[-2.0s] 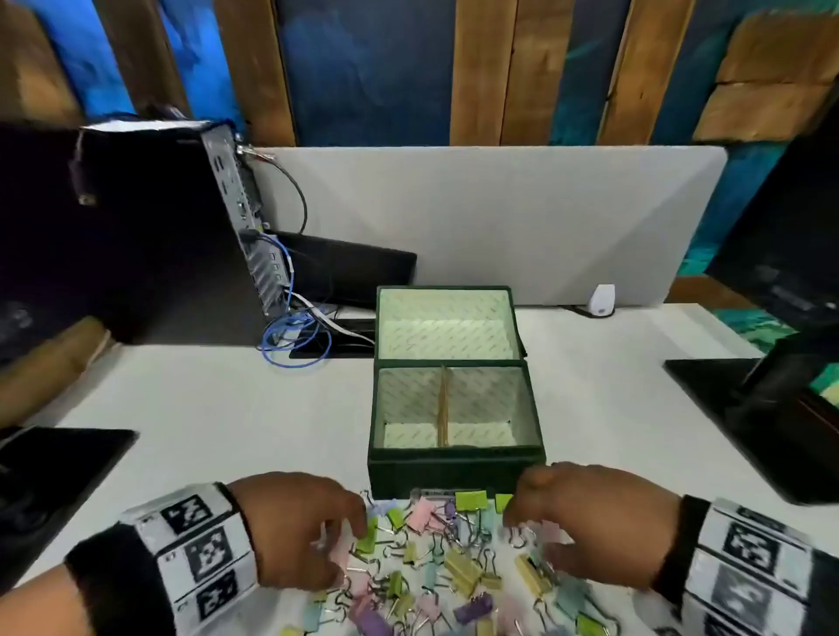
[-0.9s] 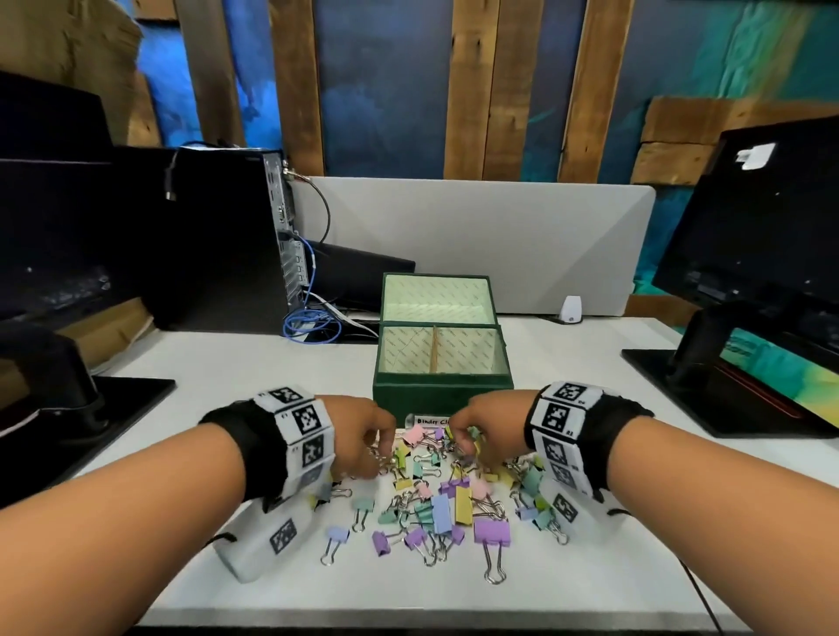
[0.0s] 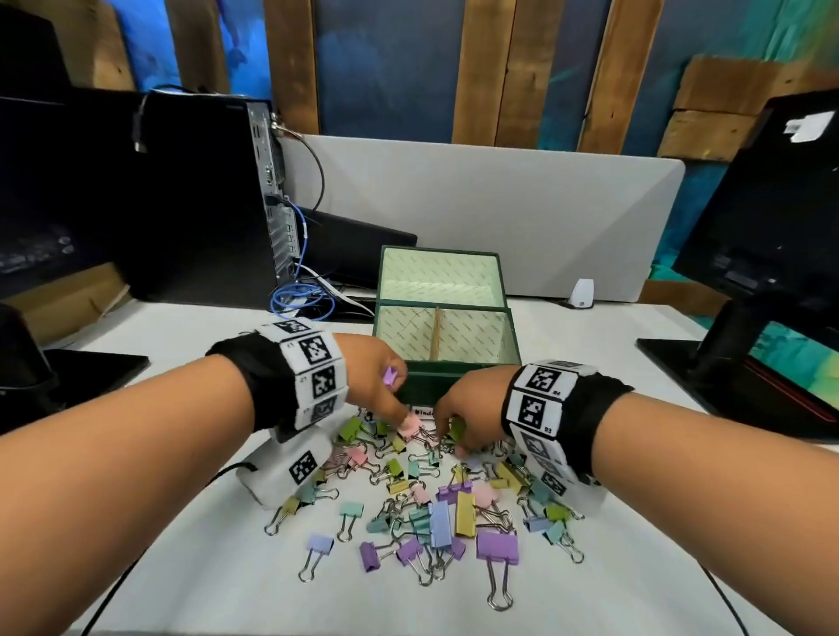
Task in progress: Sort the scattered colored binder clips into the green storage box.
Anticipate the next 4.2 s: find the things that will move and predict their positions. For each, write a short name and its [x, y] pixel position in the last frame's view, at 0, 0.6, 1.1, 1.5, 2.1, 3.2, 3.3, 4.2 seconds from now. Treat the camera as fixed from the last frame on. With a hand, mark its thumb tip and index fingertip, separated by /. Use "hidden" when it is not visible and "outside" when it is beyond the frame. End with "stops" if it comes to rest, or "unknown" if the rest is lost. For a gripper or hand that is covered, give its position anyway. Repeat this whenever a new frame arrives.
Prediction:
small lime green binder clip: [455, 429] [514, 356] [475, 338] [460, 331] hidden hidden hidden hidden
small purple binder clip: [389, 378] [416, 427] [388, 420] [369, 401] [327, 296] hidden hidden hidden
lime green binder clip: [350, 429] [350, 429] [350, 429] [350, 429] [350, 429] [338, 433] [339, 433] [350, 362]
pink binder clip: [409, 425] [409, 425] [409, 425] [409, 425] [409, 425] [418, 444] [420, 445] hidden
left hand: [419, 422]/[393, 405] [401, 446]/[411, 432] [387, 441]/[386, 429] [364, 420]/[361, 406] [367, 307]/[342, 313] [320, 450]/[360, 434] [324, 452]/[361, 434] [350, 383]/[353, 356]
right hand: [455, 446]/[435, 428] [505, 353]/[495, 360] [465, 333]/[452, 337] [444, 316]/[443, 330] [423, 363]/[411, 364] [422, 453]/[404, 446] [423, 460]/[400, 441] [424, 339]/[408, 326]

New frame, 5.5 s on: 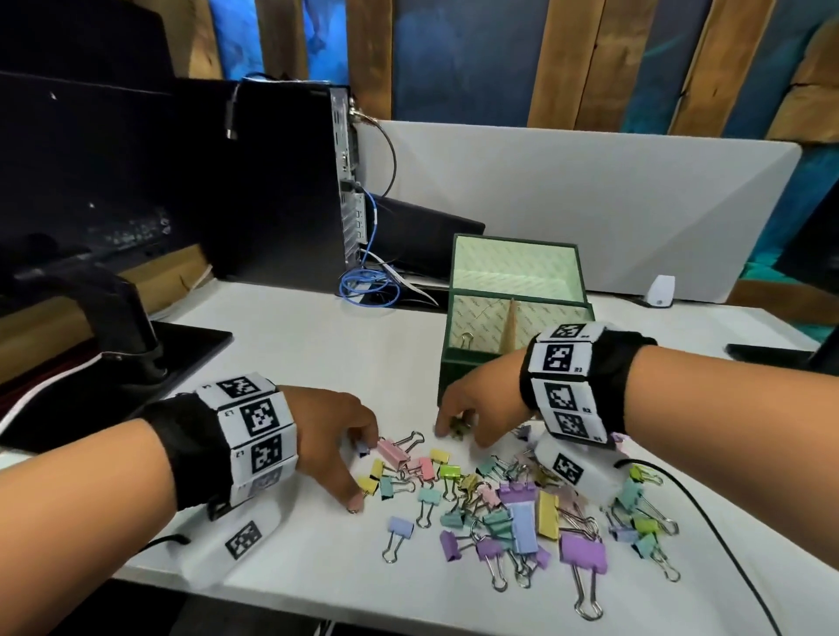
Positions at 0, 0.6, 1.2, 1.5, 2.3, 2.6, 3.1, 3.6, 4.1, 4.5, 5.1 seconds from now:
bunch of green and yellow binder clips: [459, 425] [465, 453] [470, 435] [474, 435] [477, 440] [481, 438] [487, 440] [496, 408] hidden hidden hidden
bunch of pastel binder clips: [383, 472] [394, 480] [411, 461] [411, 465] [405, 458] [402, 462] [400, 461] [400, 459] [401, 464] [410, 437] [565, 331]
left hand: [368, 506]/[378, 445] [411, 554]/[443, 471] [422, 497]/[449, 442] [418, 504]/[446, 460] [395, 480]/[427, 459] [394, 480]/[416, 465] [391, 483]/[432, 464] [392, 477]/[416, 469] [392, 479]/[408, 468] [395, 447]/[407, 437] [561, 314]/[567, 307]
right hand: [470, 435]/[432, 422] [471, 498]/[432, 448] [468, 459]/[446, 443] [486, 462]/[455, 452] [483, 473]/[469, 457] [487, 462]/[478, 455] [490, 465]/[480, 460] [497, 422]/[488, 425] [550, 315]/[532, 317] [529, 427]/[510, 429] [544, 448]/[490, 445]

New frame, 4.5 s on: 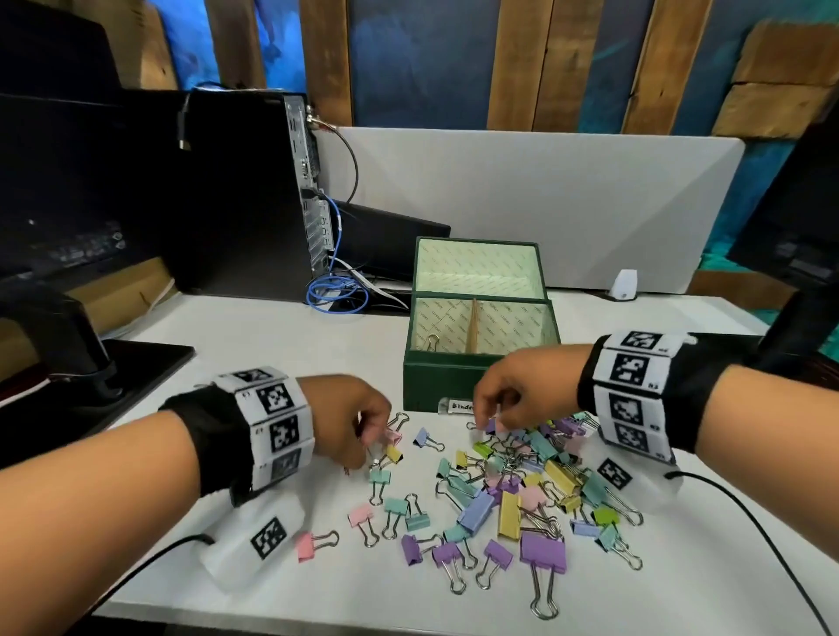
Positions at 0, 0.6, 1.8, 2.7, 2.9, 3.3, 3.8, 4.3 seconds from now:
bunch of pastel binder clips: [371, 443] [523, 328] hidden hidden hidden hidden hidden hidden
small blue binder clip: [422, 437] hidden hidden [467, 444] [471, 448] [478, 437] [511, 330] hidden
left hand: [357, 454]/[367, 443] [519, 312]/[523, 305] [388, 548]/[421, 474] [397, 491]/[419, 474] [367, 529]/[410, 485] [375, 517]/[418, 486] [377, 511]/[397, 490] [382, 467]/[407, 456]
right hand: [490, 425]/[472, 428] [505, 445]/[454, 446] [465, 468]/[413, 434] [474, 450]/[454, 448] [481, 463]/[437, 454] [488, 457]/[471, 459] [496, 354]/[491, 351] [525, 368]/[509, 373]

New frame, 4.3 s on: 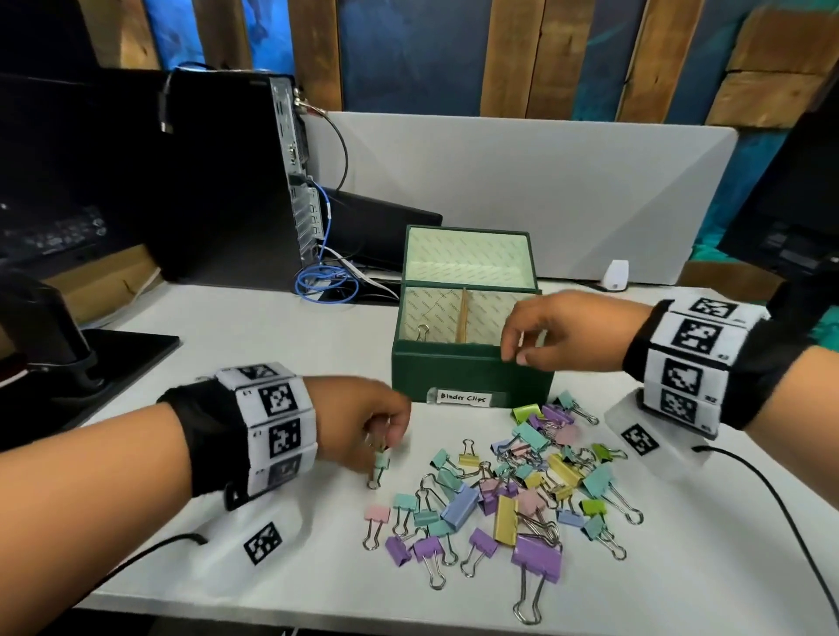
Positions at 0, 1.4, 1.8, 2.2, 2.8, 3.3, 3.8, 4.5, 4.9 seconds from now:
bunch of small pastel binder clips: [459, 460] [459, 460] [459, 460] [461, 453] [465, 444] [506, 315] hidden hidden hidden
small yellow binder clip: hidden hidden hidden hidden hidden hidden hidden [382, 457] [424, 400]
lime green binder clip: [526, 413] [532, 419] hidden hidden hidden [534, 414] [534, 414] [537, 420] [540, 424]
left hand: [370, 457]/[394, 445] [385, 508]/[411, 469] [379, 476]/[406, 466] [394, 486]/[408, 448] [383, 475]/[402, 462] [381, 478]/[409, 463] [374, 480]/[396, 477] [398, 485]/[413, 464] [387, 482]/[396, 466]
right hand: [514, 357]/[498, 362] [543, 417]/[536, 414] [475, 452]/[444, 449] [467, 467]/[438, 449] [475, 456]/[452, 451] [500, 337]/[488, 325] [510, 323]/[495, 318] [560, 452]/[514, 414] [555, 450]/[514, 426]

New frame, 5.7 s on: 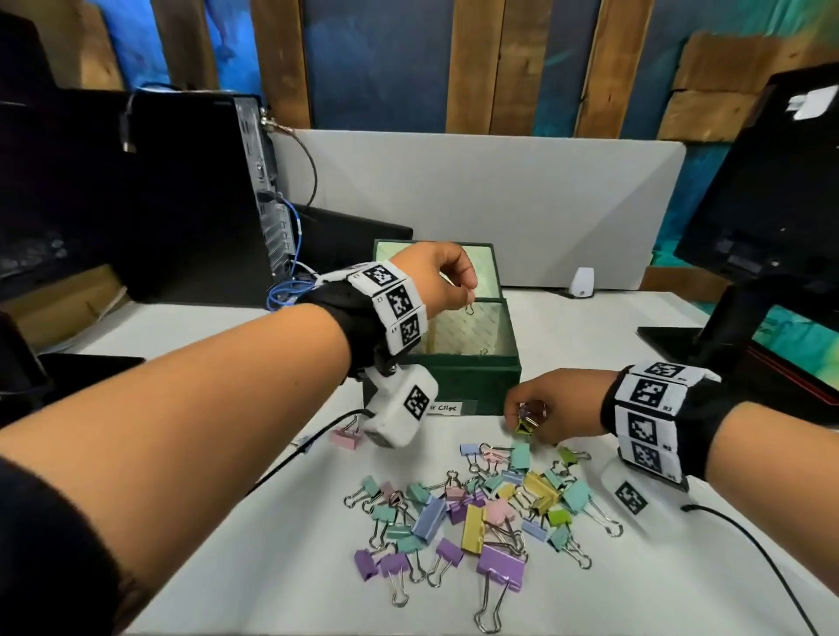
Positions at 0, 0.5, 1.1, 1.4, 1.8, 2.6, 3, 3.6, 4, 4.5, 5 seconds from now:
lime green binder clip: [527, 422] [504, 386] hidden hidden hidden hidden hidden hidden hidden hidden hidden
pink binder clip: [345, 438] [346, 434] [352, 439] [348, 420] [394, 291] hidden hidden hidden hidden hidden hidden
bunch of mint, pink and purple binder clips: hidden hidden hidden hidden [379, 496] [378, 494] [381, 489] [378, 477] [372, 469] [355, 422] [380, 305]
bunch of blue and mint binder clips: hidden hidden hidden hidden [486, 453] [470, 461] [469, 468] [469, 458] [467, 463] [456, 389] [434, 309]
left hand: [476, 300]/[477, 289] [346, 454]/[370, 424] [346, 445]/[362, 439] [345, 430]/[354, 421] [401, 308]/[402, 288] [372, 581]/[412, 481] [401, 556]/[408, 472] [377, 506]/[392, 476] [373, 490]/[374, 475] [367, 432]/[360, 420] [393, 304]/[375, 296]
right hand: [527, 440]/[506, 429] [512, 384]/[497, 376] [405, 300]/[401, 279] [405, 316]/[394, 287] [478, 368]/[459, 365] [471, 477]/[431, 468] [476, 499]/[421, 475] [474, 485]/[454, 473] [473, 482]/[455, 475] [446, 402]/[438, 396] [422, 329]/[411, 319]

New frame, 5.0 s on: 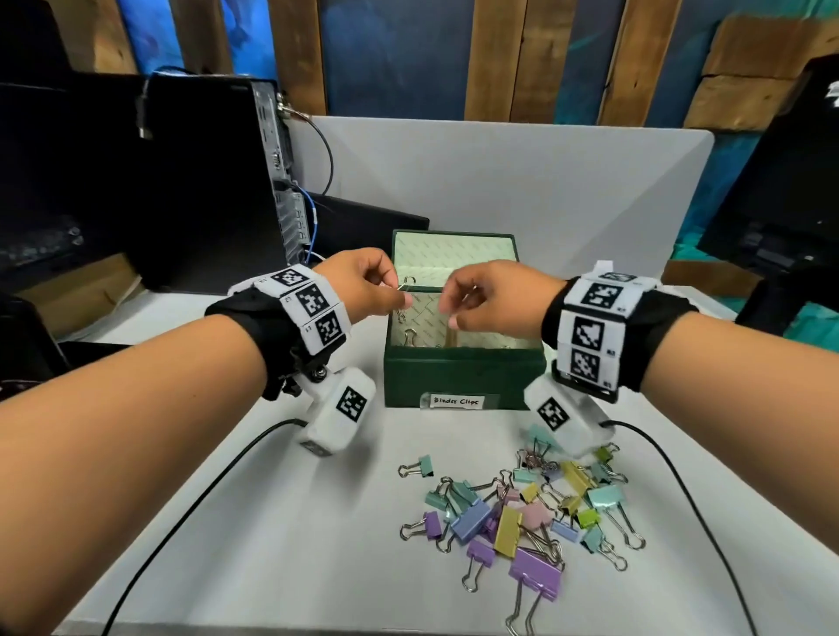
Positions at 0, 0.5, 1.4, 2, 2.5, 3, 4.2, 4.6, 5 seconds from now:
small mint binder clip: [425, 466] [425, 466] [451, 289] hidden hidden hidden hidden hidden hidden
small lavender binder clip: [327, 437] [327, 437] [363, 388] hidden hidden hidden hidden hidden hidden
bunch of purple and mint binder clips: hidden hidden [434, 523] [434, 523] [432, 505] [405, 496] [392, 416] [414, 305] [424, 340]
mint binder clip: hidden hidden [524, 476] [524, 476] [525, 476] [521, 471] [522, 454] [484, 334] hidden
left hand: [417, 296]/[399, 288] [364, 304]/[368, 290] [363, 396]/[372, 391] [438, 348]/[444, 321] [442, 543]/[467, 475] [435, 518]/[439, 473] [396, 435]/[405, 420] [408, 318]/[415, 298] [428, 296]/[434, 288]
right hand: [447, 322]/[436, 311] [441, 437]/[418, 437] [433, 309]/[427, 293] [543, 462]/[500, 452] [532, 480]/[489, 470] [526, 467]/[495, 460] [532, 458]/[519, 454] [489, 354]/[481, 337] [482, 321]/[468, 304]

